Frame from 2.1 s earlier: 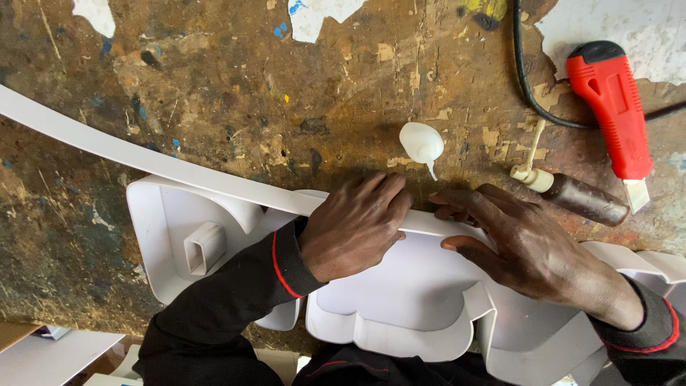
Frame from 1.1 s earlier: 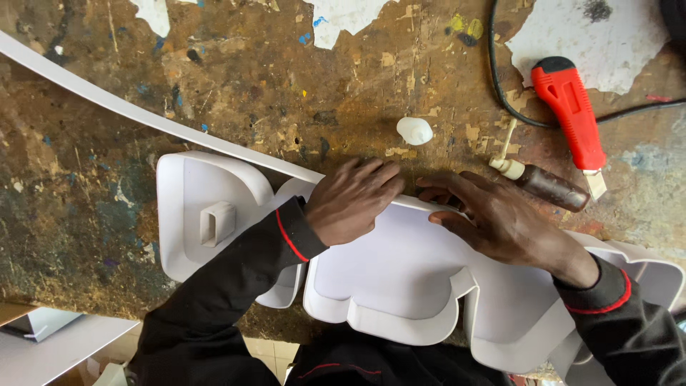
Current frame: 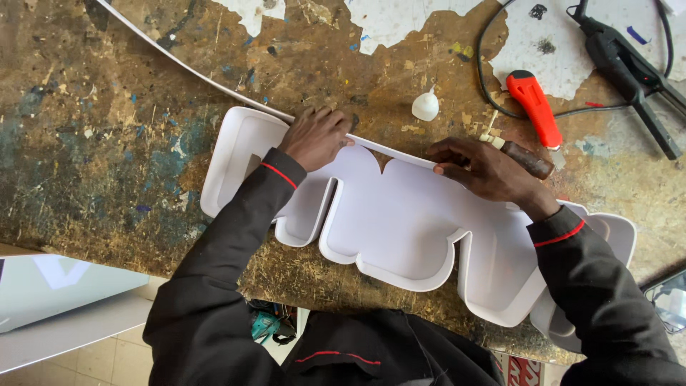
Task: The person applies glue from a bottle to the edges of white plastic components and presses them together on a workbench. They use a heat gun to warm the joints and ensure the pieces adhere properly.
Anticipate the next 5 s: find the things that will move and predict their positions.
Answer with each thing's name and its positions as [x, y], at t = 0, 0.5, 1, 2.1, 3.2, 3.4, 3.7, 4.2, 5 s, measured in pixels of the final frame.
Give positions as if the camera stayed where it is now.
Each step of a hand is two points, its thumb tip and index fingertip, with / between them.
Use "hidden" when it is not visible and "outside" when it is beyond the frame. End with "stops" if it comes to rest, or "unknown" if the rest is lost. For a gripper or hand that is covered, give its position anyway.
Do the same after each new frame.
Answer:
long white plastic strip: [249, 101] [247, 100] [246, 105] [275, 111] [280, 116] [279, 115] stops
left hand: [349, 139]/[345, 130] [343, 141]/[343, 132] [347, 146]/[333, 138] [368, 167]/[374, 160] [379, 175]/[366, 182] [380, 173]/[366, 183] [376, 173]/[370, 187] [366, 167]/[389, 127] [383, 164]/[373, 171]
right hand: [436, 169]/[426, 157] [439, 169]/[427, 158] [434, 166]/[426, 157] [438, 167]/[428, 157] [417, 163]/[426, 166] [415, 164]/[425, 170] [410, 167]/[418, 167] [409, 165]/[420, 169] [405, 162]/[419, 167]

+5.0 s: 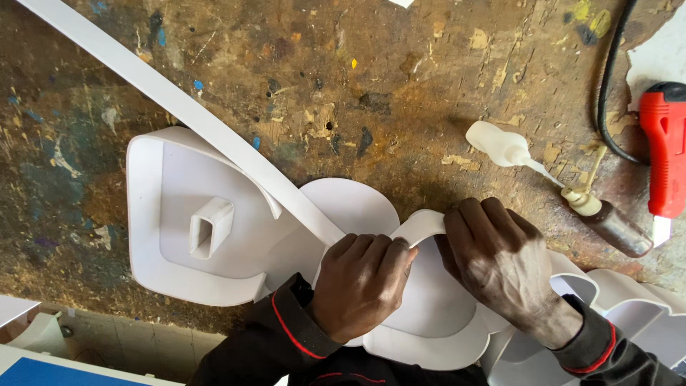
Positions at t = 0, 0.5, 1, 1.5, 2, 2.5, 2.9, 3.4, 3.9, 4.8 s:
long white plastic strip: [220, 137] [222, 134] [220, 132] [219, 133] [216, 128] [203, 130] [199, 146] [199, 172] [218, 180] [224, 187]
small white glue bottle with nozzle: [499, 145] [499, 145] [499, 145] [499, 145] [499, 145] [499, 145] [499, 145] [536, 281] [522, 312] [477, 287]
left hand: [413, 247]/[397, 258] [412, 241]/[403, 248] [412, 239]/[406, 240] [415, 239]/[402, 247] [414, 240]/[403, 250] [410, 246]/[401, 254] [405, 246]/[392, 258] [407, 250]/[407, 243] [409, 249]/[414, 240] [412, 254]/[417, 248]
right hand: [442, 221]/[464, 239] [443, 228]/[443, 210] [452, 217]/[441, 206] [453, 218]/[440, 205] [452, 224]/[442, 210] [443, 264]/[435, 217] [473, 192]/[499, 131] [517, 305]/[557, 281] [512, 328]/[520, 321] [477, 296]/[477, 299]

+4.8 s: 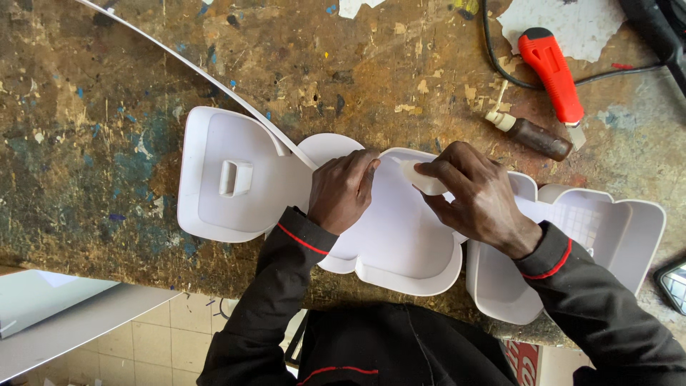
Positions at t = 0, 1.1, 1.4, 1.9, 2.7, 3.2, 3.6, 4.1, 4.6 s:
small white glue bottle with nozzle: [427, 178] [434, 184] [514, 125] [402, 109] stops
left hand: [375, 161]/[379, 157] [375, 162]/[378, 154] [372, 161]/[372, 162] [369, 161]/[370, 162] [375, 158]/[359, 167] [374, 153]/[356, 168] [369, 153]/[365, 161] [367, 154]/[365, 169] [363, 169]/[370, 162]
right hand: [425, 180]/[419, 172] [423, 183]/[431, 176] [489, 145]/[526, 110] [408, 126]/[412, 81] [390, 143]/[405, 147] [394, 149]/[403, 147] [397, 150]/[404, 148] [396, 151]/[404, 149] [395, 146]/[396, 142]

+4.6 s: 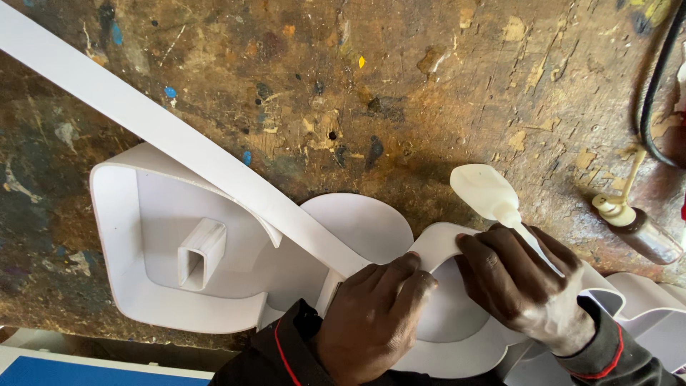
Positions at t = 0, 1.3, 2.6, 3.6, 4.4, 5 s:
long white plastic strip: [197, 157] [200, 161] [205, 164] [210, 167] stops
left hand: [410, 284]/[425, 280] [420, 290]/[411, 297] [411, 292]/[415, 292] [417, 290]/[430, 240] [417, 287]/[427, 234] [409, 284]/[427, 226]
right hand: [464, 253]/[463, 242] [474, 223]/[463, 240] [463, 231]/[439, 234] [471, 239]/[447, 240] [460, 234]/[448, 240] [455, 246]/[440, 221]

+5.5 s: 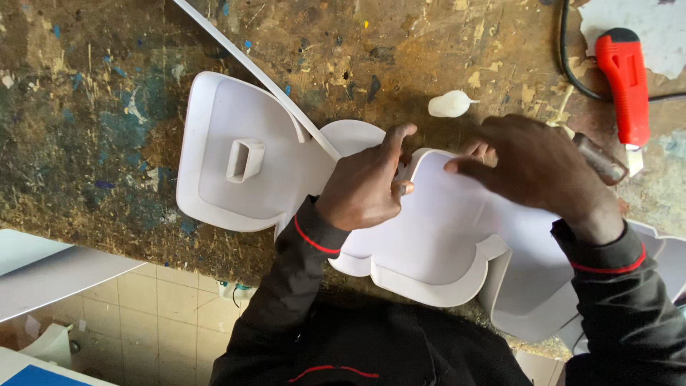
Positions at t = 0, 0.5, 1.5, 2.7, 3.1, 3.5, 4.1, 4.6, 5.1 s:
long white plastic strip: [270, 86] [266, 84] [271, 92] [274, 94] [277, 97] [277, 101] [254, 81] [254, 82] [262, 83]
small white glue bottle with nozzle: [450, 104] [461, 107] [478, 182] [477, 180] [478, 183] [525, 164] [483, 138] [475, 107] [468, 109]
left hand: [399, 185]/[412, 133] [400, 183]/[412, 137] [406, 186]/[415, 143] [405, 183]/[415, 145] [406, 185]/[411, 152] [407, 185]/[412, 153] [406, 181]/[410, 149] [405, 180]/[413, 143] [404, 185]/[403, 145]
right hand: [448, 168]/[469, 159] [457, 117]/[452, 90] [466, 197]/[470, 177] [460, 190]/[471, 176] [463, 198]/[469, 179] [513, 181]/[529, 154] [473, 157]/[481, 128] [475, 127]/[476, 99] [471, 160]/[469, 162]

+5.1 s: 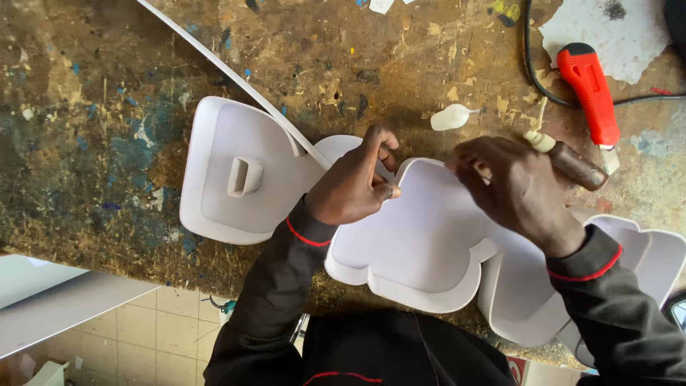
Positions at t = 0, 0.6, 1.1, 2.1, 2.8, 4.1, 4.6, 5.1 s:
left hand: [396, 190]/[392, 152] [397, 185]/[392, 151] [395, 183]/[393, 145] [394, 184]/[392, 134] [391, 184]/[390, 131] [392, 187]/[390, 173] [389, 182]/[386, 166] [389, 181]/[387, 164]
right hand: [456, 162]/[454, 164] [430, 157]/[424, 149] [428, 154]/[421, 147] [416, 155]/[402, 153] [420, 157]/[399, 154] [414, 157]/[404, 150] [414, 153]/[408, 151] [411, 150]/[418, 152]

